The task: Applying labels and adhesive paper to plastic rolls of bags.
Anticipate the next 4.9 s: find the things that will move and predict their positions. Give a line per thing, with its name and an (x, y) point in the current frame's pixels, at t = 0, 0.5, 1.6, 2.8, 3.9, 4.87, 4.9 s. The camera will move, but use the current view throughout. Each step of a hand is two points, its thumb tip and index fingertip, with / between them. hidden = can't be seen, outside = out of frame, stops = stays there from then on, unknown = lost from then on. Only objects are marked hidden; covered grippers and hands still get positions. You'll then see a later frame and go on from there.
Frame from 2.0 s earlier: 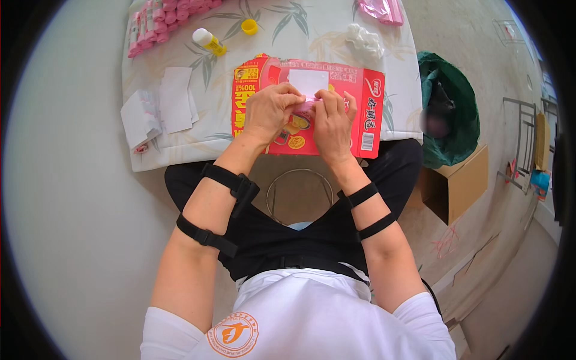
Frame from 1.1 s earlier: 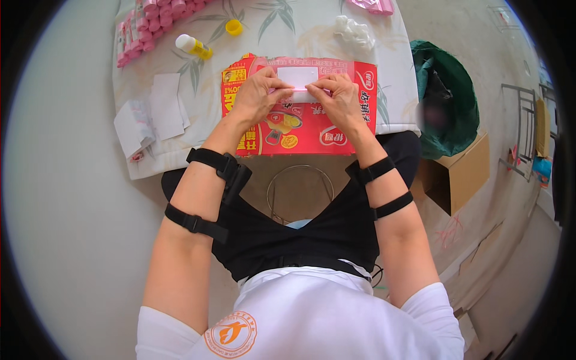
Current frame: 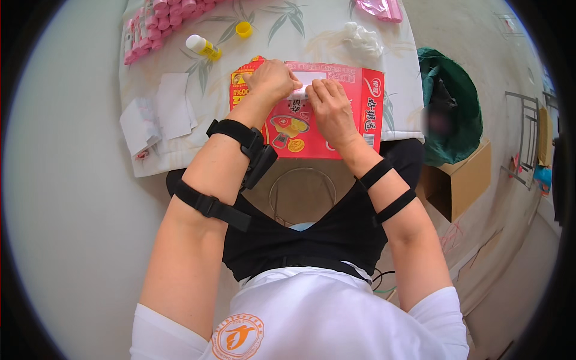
pink roll of plastic bags: (302, 93) (300, 91) (299, 74) (217, 350) (228, 332) (269, 336) (269, 336)
printed paper label with white back: (308, 83) (302, 82) (300, 73) (234, 350) (240, 333) (277, 338) (277, 338)
left hand: (299, 88)/(289, 85) (293, 95)/(295, 82) (300, 128)/(298, 105) outside/(226, 312) (211, 332)/(252, 319) outside/(277, 334) outside/(281, 335)
right hand: (313, 101)/(310, 87) (311, 94)/(309, 86) (311, 81)/(312, 76) (271, 356)/outside (305, 344)/(350, 300) (300, 325)/(300, 337) (301, 324)/(301, 337)

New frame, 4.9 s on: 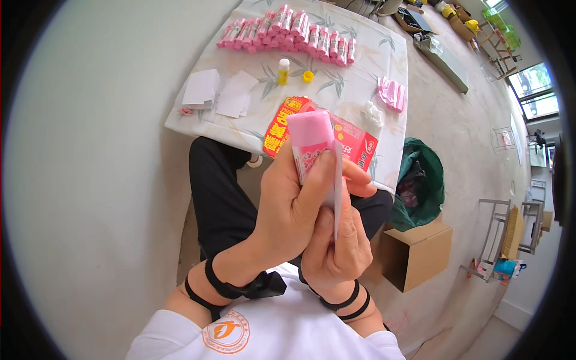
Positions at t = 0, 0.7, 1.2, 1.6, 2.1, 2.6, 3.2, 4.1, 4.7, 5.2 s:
pink roll of plastic bags: (319, 171) (336, 181) (342, 178) (346, 180) (355, 183) (358, 179) (359, 181) (341, 180) (351, 201) (351, 210)
printed paper label with white back: (322, 175) (337, 190) (345, 188) (347, 187) (354, 189) (355, 183) (359, 185) (342, 185) (352, 205) (353, 214)
left hand: (327, 150)/(337, 154) (339, 162)/(361, 165) (338, 152)/(361, 174) (340, 147)/(366, 179) (389, 198)/(378, 185) (376, 168)/(383, 184) (375, 148)/(396, 175) (357, 151)/(363, 179) (368, 172)/(371, 191) (366, 174)/(369, 197)
right hand: (320, 207)/(338, 178) (335, 222)/(354, 192) (333, 220)/(354, 190) (324, 214)/(347, 191) (323, 218)/(346, 197) (328, 219)/(354, 198) (326, 214)/(355, 189) (323, 211)/(326, 186) (326, 232)/(345, 211) (318, 247)/(340, 228)

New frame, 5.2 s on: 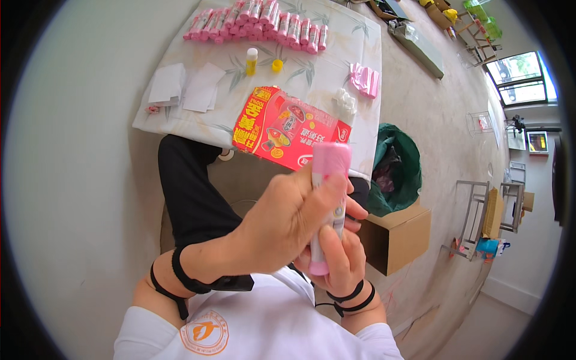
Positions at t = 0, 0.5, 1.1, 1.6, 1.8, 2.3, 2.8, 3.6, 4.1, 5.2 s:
pink roll of plastic bags: (328, 207) (324, 197) (305, 188) (282, 167) (284, 168) (278, 201) (280, 205) (279, 205) (282, 189) (291, 82)
printed paper label with white back: (329, 211) (326, 200) (305, 189) (282, 171) (284, 172) (277, 205) (281, 211) (279, 209) (282, 192) (291, 83)
left hand: (342, 171)/(346, 191) (333, 150)/(343, 187) (300, 135)/(319, 183) (278, 124)/(295, 159) (281, 115)/(302, 148) (266, 138)/(311, 154) (301, 177)/(308, 169) (281, 191)/(301, 174) (278, 170)/(297, 165) (253, 92)/(270, 99)
right hand: (295, 245)/(317, 227) (294, 230)/(317, 209) (283, 221)/(282, 211) (262, 214)/(272, 198) (286, 218)/(310, 188) (267, 219)/(259, 216) (264, 232)/(277, 191) (297, 230)/(257, 232) (318, 195)/(264, 218) (288, 98)/(283, 115)

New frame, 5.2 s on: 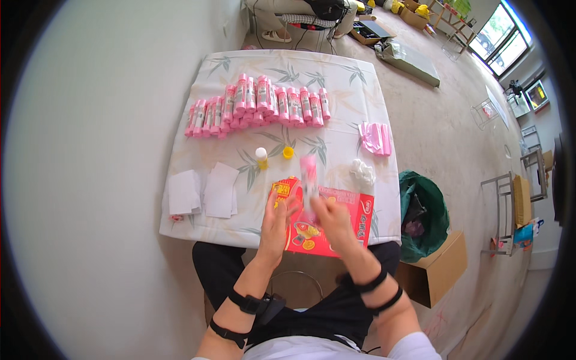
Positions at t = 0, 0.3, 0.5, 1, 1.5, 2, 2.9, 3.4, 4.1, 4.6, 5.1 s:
pink roll of plastic bags: (310, 186) (292, 100) (294, 105) stops
printed paper label with white back: (310, 189) (292, 101) (294, 106) stops
white paper label: hidden hidden hidden hidden hidden hidden (240, 188) (235, 187) (304, 220) (319, 217) (325, 217)
loose stack of white paper labels: (220, 190) (220, 190) (220, 190) (220, 190) (224, 187) (231, 191) (222, 191) (208, 190) (235, 192) stops
left hand: (274, 204)/(291, 199) (285, 240)/(289, 236) (273, 237)/(276, 239) (232, 205)/(221, 198) (232, 197)/(208, 187) (230, 199)/(210, 189) (218, 199)/(214, 198) (207, 198)/(206, 200) (296, 226)/(291, 215) (315, 226)/(313, 215) (318, 222)/(316, 214)
right hand: (310, 199)/(308, 214) (292, 106)/(299, 122) (304, 134)/(308, 142) (324, 249)/(322, 257) (252, 217)/(255, 221) (244, 210)/(246, 211) (240, 189)/(240, 192) (244, 187)/(248, 184) (311, 223)/(316, 215) (322, 223)/(324, 215) (329, 223)/(332, 217)

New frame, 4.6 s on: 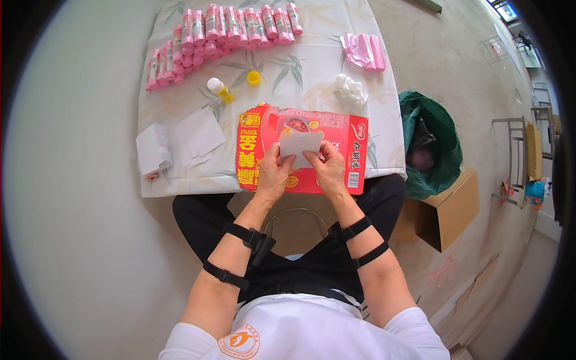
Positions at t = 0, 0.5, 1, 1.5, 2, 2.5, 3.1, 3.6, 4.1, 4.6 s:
white paper label: (300, 148) (305, 147) (304, 156) (297, 153) (315, 145) (300, 156) stops
yellow and white glue stick: (220, 90) (220, 90) (220, 90) (220, 90) (231, 89) (314, 153) (313, 176) (322, 151) (320, 169) (318, 147)
left hand: (296, 159)/(292, 146) (297, 154)/(294, 145) (289, 155)/(285, 141) (291, 172)/(293, 162) (276, 181)/(275, 170) (285, 161)/(288, 140) (277, 155)/(275, 121) stops
right hand: (304, 155)/(306, 145) (311, 154)/(315, 147) (313, 159)/(315, 151) (301, 139)/(311, 125) (232, 104)/(237, 85) (312, 160)/(315, 141) (310, 175)/(311, 159) (317, 156)/(321, 140) (314, 169)/(318, 154) (313, 155)/(317, 138)

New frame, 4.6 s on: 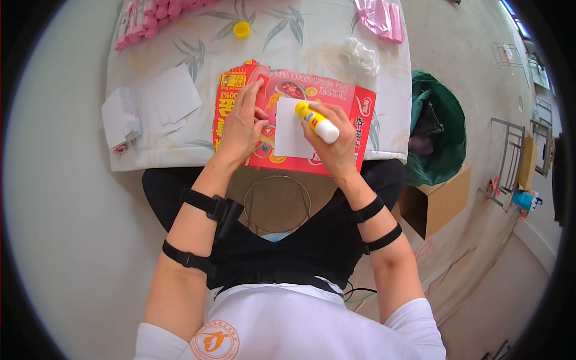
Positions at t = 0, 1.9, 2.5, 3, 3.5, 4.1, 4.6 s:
yellow and white glue stick: (317, 122) (324, 146) (327, 124) (318, 132) (320, 130) (327, 135) (363, 129)
left hand: (264, 123)/(263, 83) (280, 136)/(271, 88) (280, 140)/(272, 89) (287, 137)/(272, 89) (286, 135)/(272, 89) (286, 148)/(288, 115) (282, 155)/(292, 134)
right hand: (308, 129)/(316, 110) (314, 148)/(322, 131) (316, 128)/(326, 109) (308, 134)/(315, 115) (309, 133)/(315, 114) (318, 136)/(325, 117) (345, 127)/(359, 115)

